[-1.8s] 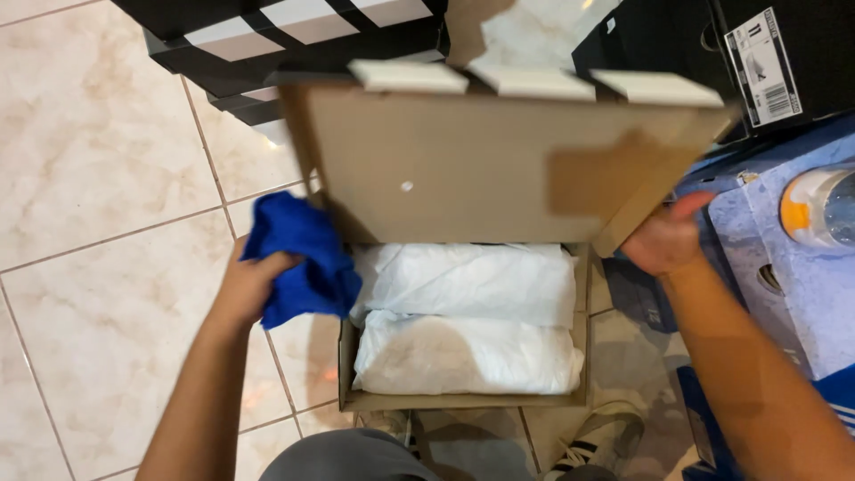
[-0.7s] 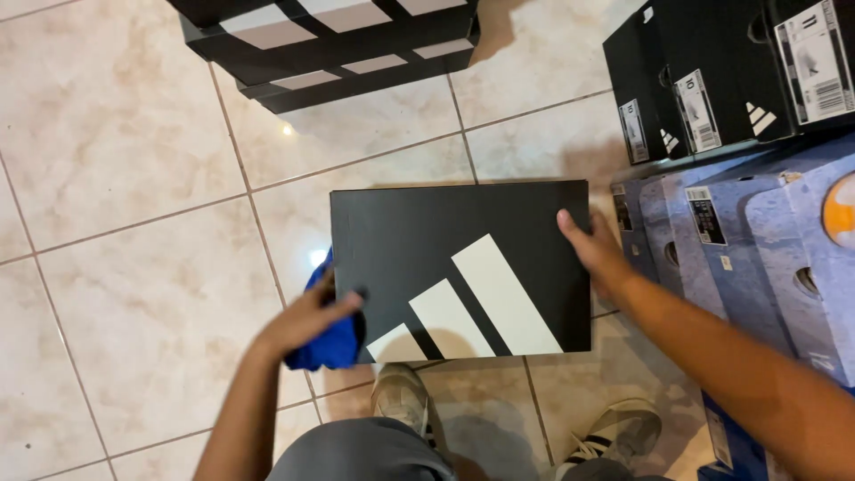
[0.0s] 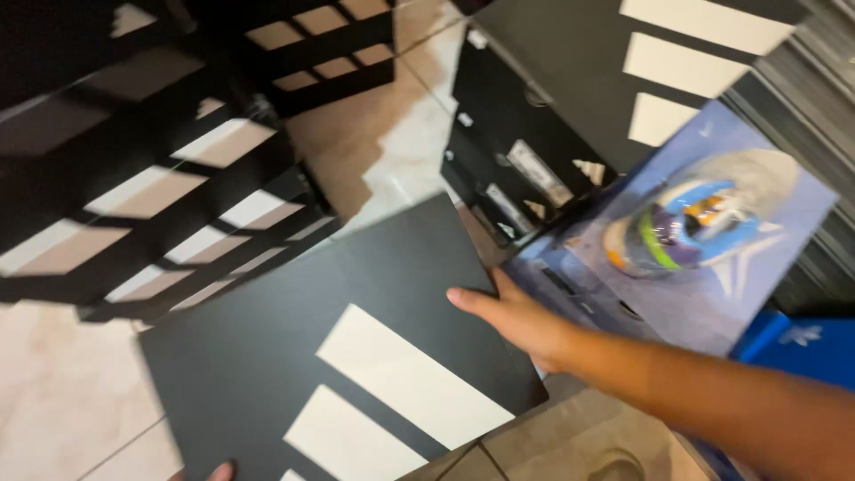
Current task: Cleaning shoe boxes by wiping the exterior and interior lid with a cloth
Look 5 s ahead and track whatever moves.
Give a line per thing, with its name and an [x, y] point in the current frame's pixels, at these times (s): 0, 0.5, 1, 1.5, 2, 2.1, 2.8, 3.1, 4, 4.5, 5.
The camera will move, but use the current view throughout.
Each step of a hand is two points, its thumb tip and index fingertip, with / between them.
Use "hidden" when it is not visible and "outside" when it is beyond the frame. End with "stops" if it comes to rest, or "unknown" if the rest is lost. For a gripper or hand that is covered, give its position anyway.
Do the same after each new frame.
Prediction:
blue cloth: hidden hidden outside [589, 165] [602, 149] [600, 150] [615, 189] [564, 146] [550, 144] [549, 120] [544, 127]
black Adidas shoe box: [347, 361] [437, 391] [605, 301] [606, 44] [583, 51] [583, 55] [602, 68] [614, 64] [593, 74] [592, 60] [622, 30]
right hand: [430, 296]/[471, 271] [598, 289]/[585, 234] outside/[828, 81] outside outside outside outside outside outside outside outside

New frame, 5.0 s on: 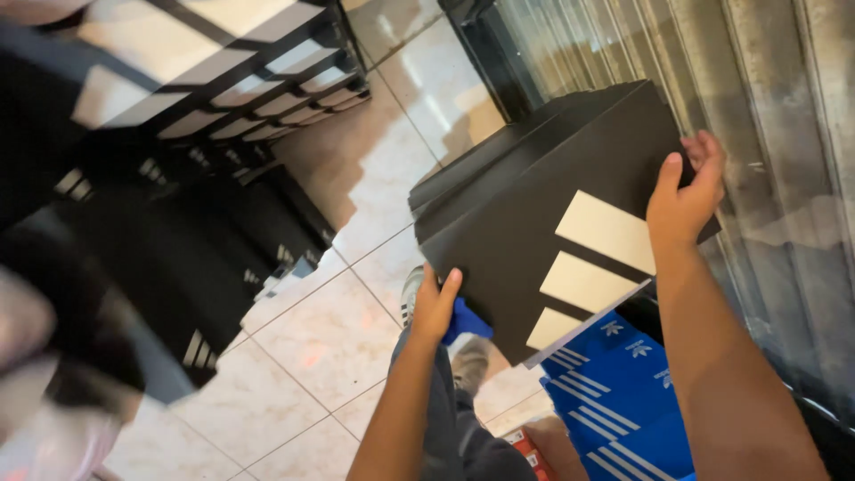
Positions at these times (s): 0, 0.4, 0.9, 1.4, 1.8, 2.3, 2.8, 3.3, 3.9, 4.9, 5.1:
blue cloth: [465, 321] [394, 430] outside outside outside outside [538, 396] [429, 339] [437, 399] [56, 468] [49, 461]
black Adidas shoe box: [568, 224] [543, 255] stops
white sneaker with dark heel markings: hidden hidden outside outside outside outside [483, 226] [479, 213] [467, 178] stops
white sneaker: hidden hidden [127, 390] [127, 390] [127, 390] [127, 390] [127, 390] [127, 390] [127, 390] [127, 390] [88, 362]
left hand: [455, 275]/[441, 254] [366, 443]/[379, 398] outside outside outside outside/[298, 439] [419, 252]/[407, 241] [441, 250]/[414, 237] [414, 228]/[384, 210] outside outside
right hand: [675, 160]/[702, 132] [656, 382]/[646, 383] outside outside outside outside [530, 405]/[552, 365] [414, 344]/[445, 287] [429, 418]/[449, 349] outside/[28, 390] outside/[37, 400]

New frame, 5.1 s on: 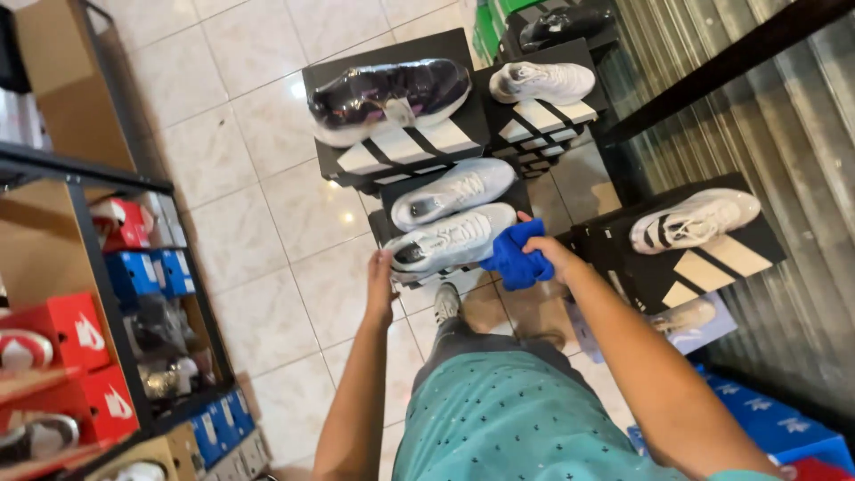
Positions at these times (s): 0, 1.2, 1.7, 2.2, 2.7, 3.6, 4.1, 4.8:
blue cloth: [518, 254] [737, 339] [678, 323] [685, 325] [632, 341] [635, 351] [620, 370] [623, 370]
white sneaker: [450, 240] [687, 260] [697, 255] [714, 260] [714, 260] hidden hidden hidden
lavender Nike shoe box: [688, 323] [688, 323] [688, 323] [688, 323] [688, 323] [686, 309] [648, 293] [573, 302]
cream sneaker with blue collar: [683, 318] [683, 318] [683, 318] [683, 318] [683, 318] [683, 318] [683, 318] [560, 295]
left hand: [387, 246]/[376, 249] [651, 264]/[622, 252] [680, 259]/[647, 247] [661, 283]/[636, 271] [638, 268]/[629, 263] [652, 275]/[636, 258] [585, 268]/[574, 258] [512, 267]/[519, 270]
right hand: [520, 237]/[514, 225] [744, 344]/[757, 329] [680, 328]/[697, 310] [703, 330]/[697, 321] [653, 343]/[634, 342] [648, 349]/[658, 350] [634, 362]/[631, 354] [648, 364]/[645, 362]

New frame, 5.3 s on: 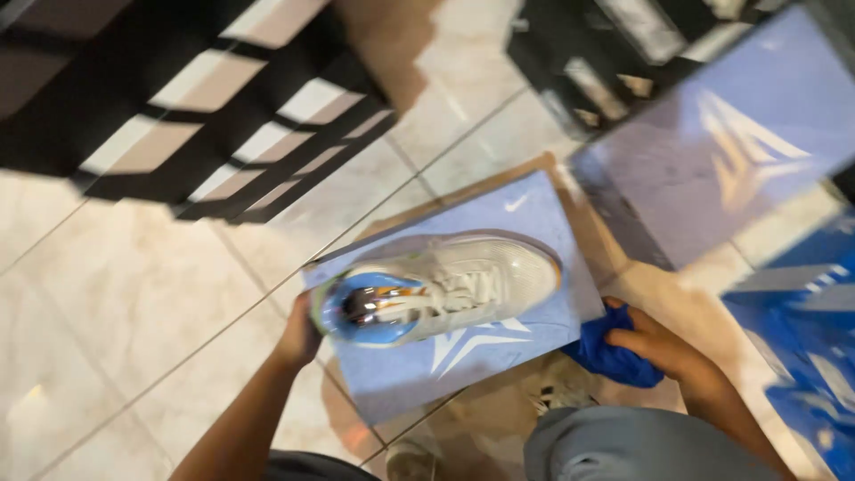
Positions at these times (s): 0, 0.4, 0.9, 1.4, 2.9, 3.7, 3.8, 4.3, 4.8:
blue cloth: [612, 347] [596, 345] [558, 315] [743, 284] [400, 281] [314, 319] [315, 319] [324, 301] [409, 259]
lavender Nike shoe box: [454, 301] [441, 299] [459, 325] [459, 325] [324, 342] [338, 320] [339, 326] [336, 365] [354, 357]
cream sneaker with blue collar: [438, 287] [431, 297] [457, 313] [668, 274] [476, 302] stops
left hand: [317, 291]/[339, 293] [338, 295]/[342, 288] [362, 301]/[362, 289] [577, 282]/[563, 264] [282, 278]/[290, 295] [309, 306]/[282, 288] [304, 308]/[283, 290] [294, 313]/[282, 302] [297, 313]/[298, 305]
right hand: [602, 343]/[591, 310] [585, 331]/[586, 300] [554, 326]/[543, 276] [780, 270]/[783, 230] [396, 314]/[379, 252] [278, 313]/[314, 285] [284, 306]/[321, 277] [295, 304]/[332, 274] [391, 250]/[414, 224]

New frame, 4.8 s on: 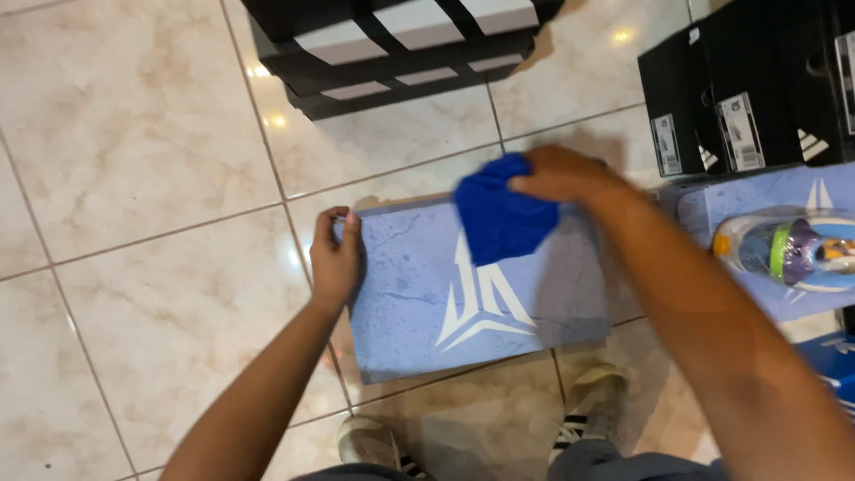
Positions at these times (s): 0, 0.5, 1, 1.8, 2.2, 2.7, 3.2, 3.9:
blue cloth: [504, 210] [528, 251] [516, 277] [545, 219] [576, 266] [521, 187] [553, 238] [599, 290]
lavender Nike shoe box: [478, 283] [475, 270] [478, 273] [475, 273] [483, 259] [488, 269] [491, 257] [476, 259]
left hand: [354, 219]/[351, 211] [349, 213]/[352, 209] [342, 212]/[350, 207] [343, 209]/[346, 208] [348, 205]/[350, 203] [363, 213]/[342, 209] [373, 214]/[346, 208] [381, 220]/[353, 214]
right hand: [500, 191]/[517, 177] [538, 306]/[493, 277] [545, 343]/[486, 311] [521, 279]/[490, 217] [566, 333]/[536, 278] [556, 170]/[554, 174] [583, 192]/[581, 196] [630, 271]/[599, 280]

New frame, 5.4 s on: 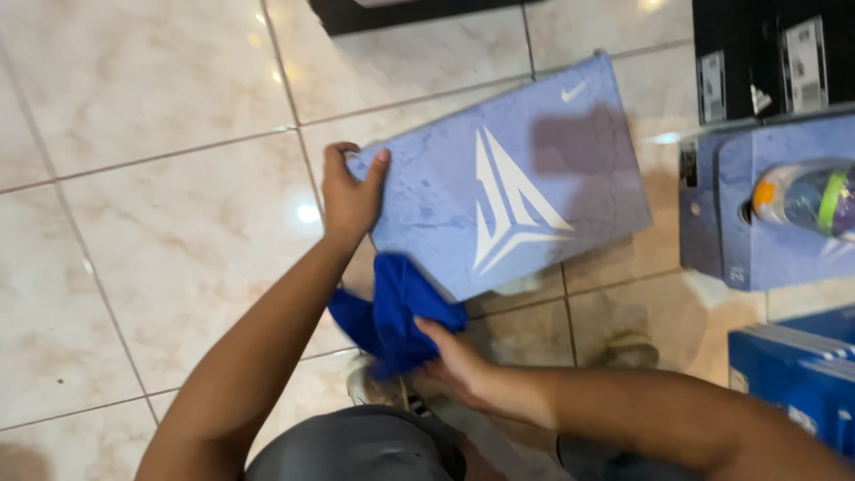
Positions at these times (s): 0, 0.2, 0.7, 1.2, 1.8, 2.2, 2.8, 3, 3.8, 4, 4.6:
blue cloth: [394, 314] [415, 339] [324, 252] [350, 196] [349, 220] [252, 274] [454, 40] [590, 90] [461, 10] outside outside
lavender Nike shoe box: [501, 184] [504, 175] [504, 175] [500, 172] [495, 189] [533, 248] [482, 164] [450, 163] [450, 159] [449, 158] [436, 161]
left hand: [381, 158]/[355, 151] [327, 181]/[308, 148] [320, 235]/[293, 214] [354, 179]/[344, 169] [341, 191]/[333, 189] [245, 222]/[283, 238] [511, 92]/[542, 20] [628, 136]/[665, 71] [511, 50]/outside outside outside
right hand: [420, 326]/[406, 338] [421, 363]/[403, 325] [487, 212]/[482, 137] [530, 178]/[559, 110] [547, 192]/[551, 133] [686, 132]/[635, 124] [767, 72]/[695, 48] [661, 110]/[651, 95] [694, 121]/[640, 109] [687, 122]/[637, 112] [673, 133]/[622, 124]

